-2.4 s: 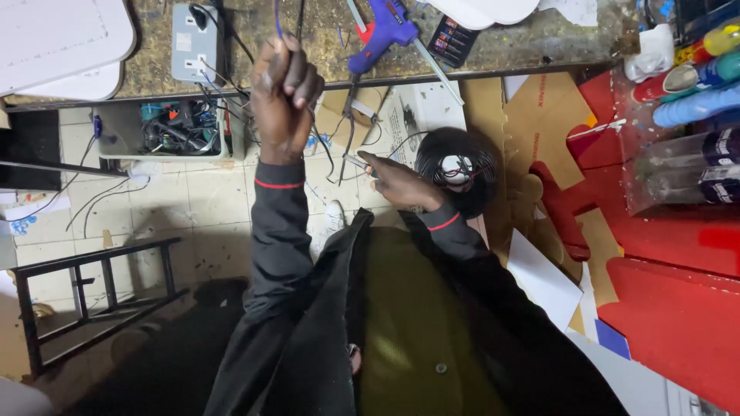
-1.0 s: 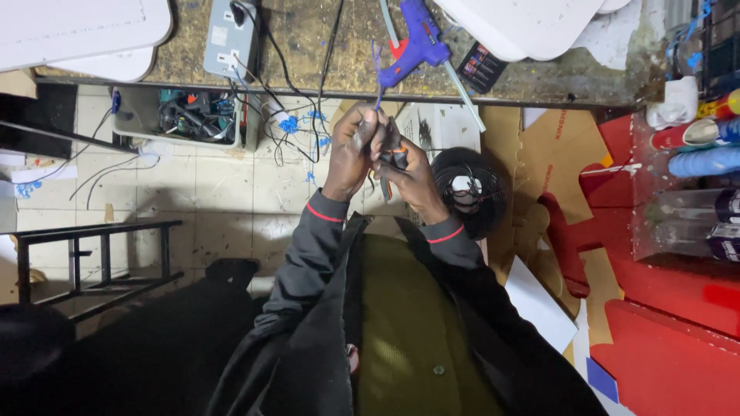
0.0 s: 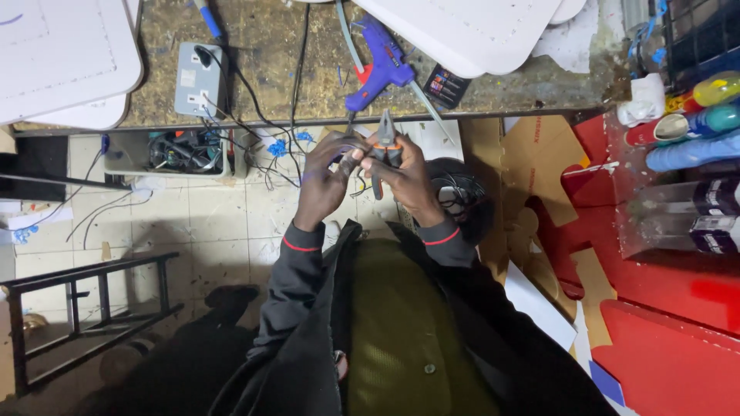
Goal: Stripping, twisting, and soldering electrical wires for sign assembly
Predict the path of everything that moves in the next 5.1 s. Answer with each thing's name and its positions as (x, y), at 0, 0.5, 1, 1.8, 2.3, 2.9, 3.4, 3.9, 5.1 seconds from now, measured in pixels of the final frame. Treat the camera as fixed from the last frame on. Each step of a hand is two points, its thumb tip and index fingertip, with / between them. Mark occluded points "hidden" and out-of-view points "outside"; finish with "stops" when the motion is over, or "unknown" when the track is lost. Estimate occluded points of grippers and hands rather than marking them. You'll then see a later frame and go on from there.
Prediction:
orange-and-grey pliers: (385, 147) (387, 146) (425, 128) (401, 154) (398, 156) (389, 156) (380, 145) (349, 108) (336, 127)
thin blue wire: (330, 150) (316, 156) (345, 130) (315, 107) (315, 107) (300, 100) (313, 29) (282, 8) (181, 1)
thin black cable: (361, 188) (374, 195) (379, 188) (365, 211) (356, 203) (349, 206) (352, 201) (373, 188) (285, 129)
left hand: (364, 152)/(366, 151) (370, 157)/(370, 157) (374, 141)/(382, 146) (365, 121)/(375, 129) (363, 124)/(374, 130) (354, 107)/(369, 118) (340, 52)/(354, 52) (295, 28)/(312, 34) (203, 11)/(211, 18)
right hand: (363, 161)/(368, 141) (368, 165)/(372, 142) (397, 138)/(409, 120) (387, 162)/(390, 131) (384, 161)/(387, 130) (370, 171)/(370, 149) (360, 153)/(371, 149) (346, 122)/(338, 101) (313, 137)/(310, 121)

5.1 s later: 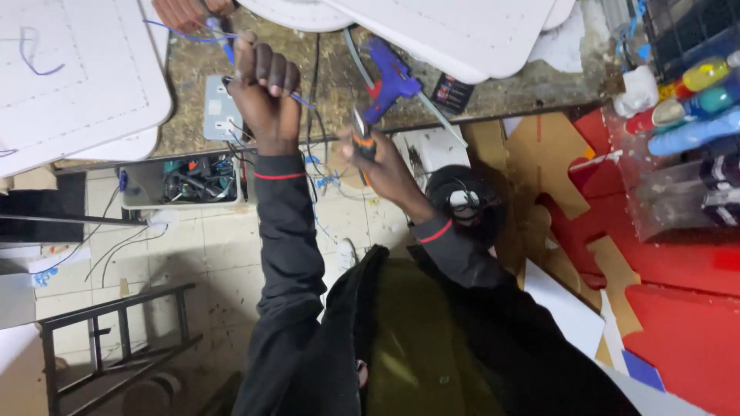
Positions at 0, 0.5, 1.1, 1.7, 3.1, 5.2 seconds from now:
orange-and-grey pliers: (363, 139) (377, 127) (365, 157) (354, 176) (344, 167) (382, 229)
thin blue wire: (225, 38) (306, 69) (261, 109) (260, 109) (268, 115) hidden
thin black cable: (318, 144) (342, 175) (351, 202) (322, 192) (324, 180) hidden
left hand: (244, 45)/(252, 50) (312, 99)/(337, 89) (291, 114)/(302, 110) (283, 131)/(292, 130) (288, 129)/(295, 127) unknown
right hand: (343, 149)/(338, 136) (349, 134)/(353, 123) (344, 166)/(344, 157) (341, 168)/(342, 155) (339, 175)/(340, 153) (375, 237)/(381, 237)

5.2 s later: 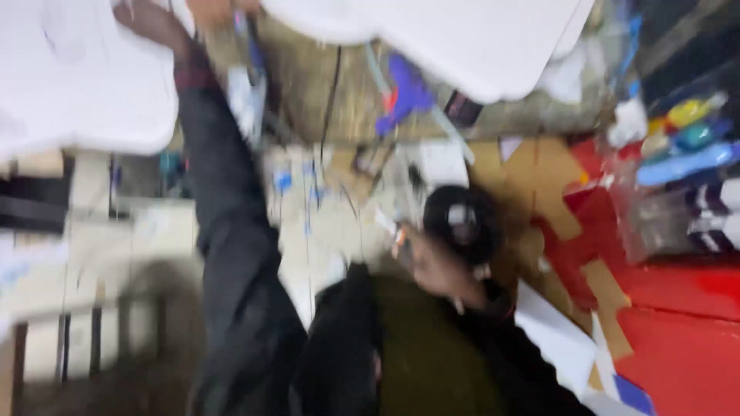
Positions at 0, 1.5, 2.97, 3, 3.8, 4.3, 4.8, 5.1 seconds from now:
orange-and-grey pliers: (395, 233) (420, 154) (386, 191) (388, 192) (378, 160) (378, 160) (410, 149) (409, 151)
thin blue wire: hidden (346, 172) (311, 184) (311, 184) (345, 186) (347, 171) (324, 137) (326, 116)
thin black cable: hidden (350, 229) (347, 225) (348, 225) (365, 219) (368, 218) (319, 199) (318, 201)
right hand: (388, 241)/(394, 241) (406, 159)/(403, 148) (379, 196)/(371, 189) (381, 201)/(374, 189) (377, 175)/(371, 146) (374, 172)/(372, 143) (401, 159)/(401, 142) (401, 160)/(397, 147)

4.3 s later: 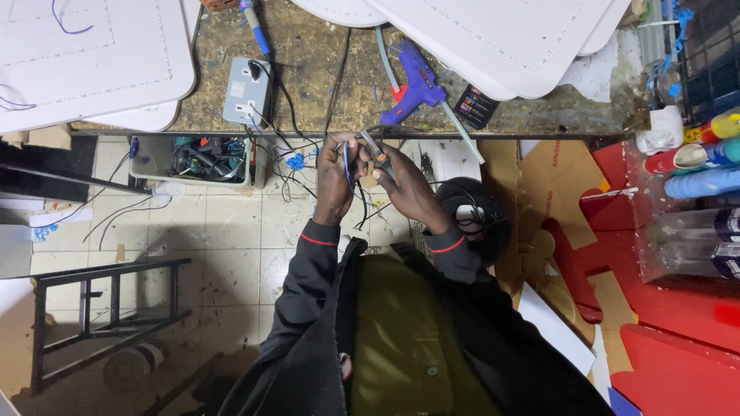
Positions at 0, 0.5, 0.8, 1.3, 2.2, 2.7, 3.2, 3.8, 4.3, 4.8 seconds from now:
orange-and-grey pliers: (379, 157) (415, 149) (414, 150) (398, 165) (387, 168) (420, 205) (439, 213) (436, 136) (450, 138) (423, 122)
thin blue wire: (347, 165) (326, 128) (330, 107) (331, 127) (295, 54) (332, 68) (294, 34) (410, 150) (407, 161) (371, 159)
thin black cable: (364, 214) (318, 189) (316, 191) (359, 200) (362, 125) (381, 202) (381, 185) (388, 210) (372, 220) (333, 209)
left hand: (353, 141)/(357, 136) (302, 127)/(311, 127) (324, 132)/(330, 130) (358, 131)/(374, 126) (330, 65)/(325, 61) (309, 18)/(318, 23) (311, 55)/(320, 53) (403, 165)/(406, 178) (377, 184)/(387, 187) (335, 186)/(348, 186)
right hand: (373, 170)/(375, 140) (404, 159)/(407, 139) (405, 159)/(403, 144) (389, 175)/(389, 160) (386, 186)/(386, 166) (411, 211)/(404, 196) (428, 208)/(425, 197) (419, 145)/(423, 125) (427, 144)/(436, 118) (399, 130)/(415, 104)

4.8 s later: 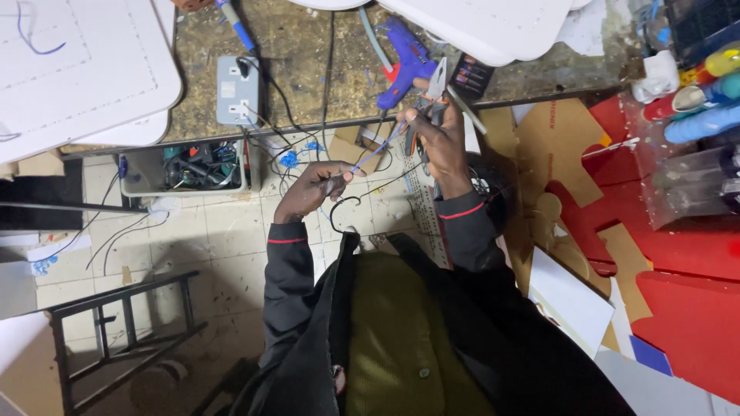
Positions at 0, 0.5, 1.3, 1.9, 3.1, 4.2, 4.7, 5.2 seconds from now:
orange-and-grey pliers: (431, 99) (387, 89) (401, 73) (400, 24) (360, 2) (313, 64) (309, 84) (303, 90)
thin blue wire: (383, 144) (348, 139) (358, 116) (357, 77) outside outside (315, 11) (323, 33)
thin black cable: (345, 201) (334, 199) (338, 181) (336, 161) (307, 147) stops
left hand: (351, 176)/(363, 175) (321, 161)/(338, 163) (330, 133)/(336, 138) (330, 105)/(334, 116) (257, 65)/(265, 64) (300, 49)/(292, 24) (299, 68)/(288, 43) (295, 73)/(298, 62)
right hand: (409, 111)/(420, 82) (363, 101)/(369, 72) (383, 80)/(386, 57) (383, 33)/(380, 27) outside (311, 81)/(310, 56) (306, 103)/(302, 75) (307, 104)/(297, 82)

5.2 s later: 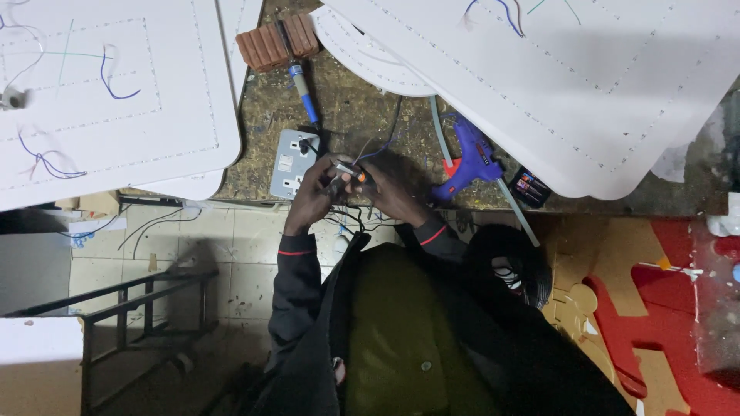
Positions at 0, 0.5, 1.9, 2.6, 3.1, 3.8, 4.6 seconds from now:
orange-and-grey pliers: (355, 173) (360, 172) (368, 167) (375, 145) (380, 172) (386, 176) (384, 162)
thin blue wire: (388, 136) (382, 148) (383, 145) (392, 100) (402, 123) (404, 127) (400, 133)
left hand: (353, 173)/(358, 159) (350, 171)/(356, 159) (360, 160)/(362, 172) (360, 153)/(364, 158) (373, 148)/(372, 150) (370, 143)/(363, 141) (372, 186)/(376, 188)
right hand: (357, 188)/(351, 164) (368, 185)/(358, 160) (355, 177)/(363, 168) (393, 159)/(374, 140) (392, 168)/(378, 156) (395, 184)/(389, 165) (371, 179)/(369, 159)

